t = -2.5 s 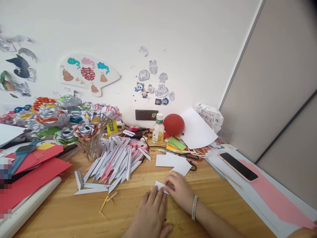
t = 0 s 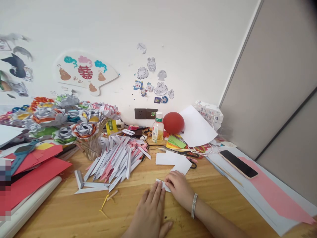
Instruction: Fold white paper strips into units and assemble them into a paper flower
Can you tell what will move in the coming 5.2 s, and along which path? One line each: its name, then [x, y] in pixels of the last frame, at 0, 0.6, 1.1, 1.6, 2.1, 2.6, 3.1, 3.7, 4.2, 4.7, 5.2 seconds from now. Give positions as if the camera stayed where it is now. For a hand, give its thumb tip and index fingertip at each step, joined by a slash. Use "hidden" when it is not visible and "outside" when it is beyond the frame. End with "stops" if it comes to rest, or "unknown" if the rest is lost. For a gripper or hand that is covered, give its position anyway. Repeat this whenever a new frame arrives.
left hand: [172, 222]/[167, 190] [170, 221]/[167, 190] [171, 221]/[166, 191] [170, 223]/[167, 191] [165, 196]/[169, 191] [164, 195]/[169, 188] [164, 195]/[165, 197] [157, 189]/[162, 198] [160, 199]/[164, 202] [162, 198]/[160, 201] [162, 193]/[160, 196]
right hand: [167, 181]/[165, 185] [165, 185]/[166, 183] [171, 194]/[167, 185] [176, 197]/[170, 185] [167, 197]/[165, 184] [166, 198]/[165, 187] [166, 203]/[165, 195] [171, 187]/[163, 189] [166, 199]/[167, 195] [165, 198]/[168, 194] [164, 196]/[168, 193]

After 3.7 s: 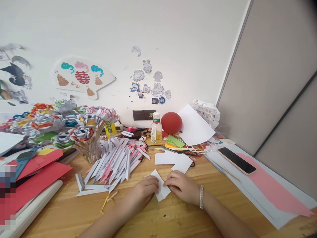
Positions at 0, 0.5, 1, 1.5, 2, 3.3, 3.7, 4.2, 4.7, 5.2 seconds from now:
left hand: [155, 189]/[161, 197] [159, 198]/[163, 201] [161, 197]/[159, 200] [161, 193]/[160, 195] [160, 200]/[160, 201] [161, 192]/[160, 194] [161, 192]/[159, 194] [162, 190]/[159, 193] stops
right hand: [170, 186]/[162, 188] [165, 198]/[166, 194] [164, 197]/[167, 193] [164, 195]/[167, 192] [165, 196]/[166, 193] [164, 194]/[168, 189] [164, 196]/[167, 190] stops

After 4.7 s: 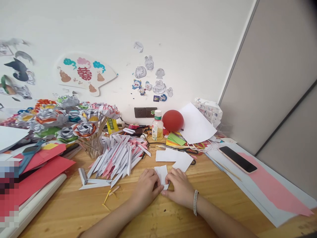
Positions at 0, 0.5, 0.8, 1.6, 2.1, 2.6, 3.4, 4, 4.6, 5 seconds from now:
left hand: [163, 186]/[160, 188] [163, 184]/[161, 188] [164, 184]/[161, 186] [163, 185]/[161, 185] [163, 186]/[159, 184] [152, 176]/[157, 169] [152, 177]/[157, 172] [157, 188]/[157, 181] [159, 186]/[158, 190] [158, 183]/[157, 186]
right hand: [163, 193]/[167, 185] [163, 193]/[167, 185] [162, 194]/[167, 184] [166, 185]/[166, 183] [163, 191]/[166, 182] [166, 192]/[166, 185] [171, 175]/[166, 172] [165, 183]/[164, 186] [163, 187]/[164, 186] [163, 183]/[165, 183]

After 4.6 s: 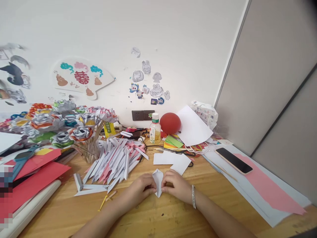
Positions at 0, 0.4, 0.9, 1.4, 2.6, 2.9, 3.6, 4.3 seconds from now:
left hand: [157, 190]/[156, 194] [156, 186]/[155, 190] [157, 185]/[155, 189] [156, 186]/[153, 188] [149, 181]/[154, 181] [150, 181]/[152, 184] [150, 177]/[150, 180] [150, 176]/[146, 178]
right hand: [161, 191]/[162, 190] [161, 187]/[163, 187] [162, 185]/[164, 185] [160, 190]/[163, 183] [166, 183]/[164, 179] [164, 186]/[165, 180] [166, 180]/[164, 182] [167, 182]/[162, 184]

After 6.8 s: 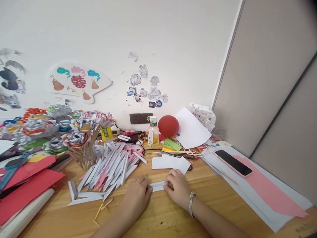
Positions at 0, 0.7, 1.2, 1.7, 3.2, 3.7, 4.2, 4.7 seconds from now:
small white paper strip: [158, 186] [158, 187] [157, 186] [158, 184] [156, 190] [156, 191] [158, 195] [161, 195]
left hand: [149, 187]/[149, 192] [148, 189]/[145, 193] [151, 190]/[152, 191] [150, 182]/[147, 187] [150, 188]/[149, 194] [152, 190]/[148, 197] [154, 194]/[152, 200] [152, 195]/[150, 200]
right hand: [166, 185]/[166, 186] [172, 187]/[165, 190] [163, 192]/[163, 188] [165, 181]/[166, 181] [161, 189]/[161, 192] [162, 190]/[160, 195] [159, 195]/[160, 200] [162, 196]/[162, 202]

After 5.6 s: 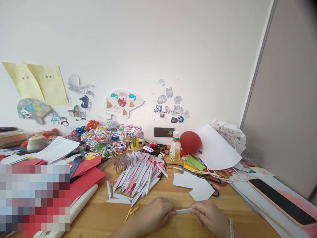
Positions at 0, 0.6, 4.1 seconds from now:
left hand: [173, 213]/[172, 219] [171, 208]/[171, 214] [151, 176]/[155, 169]

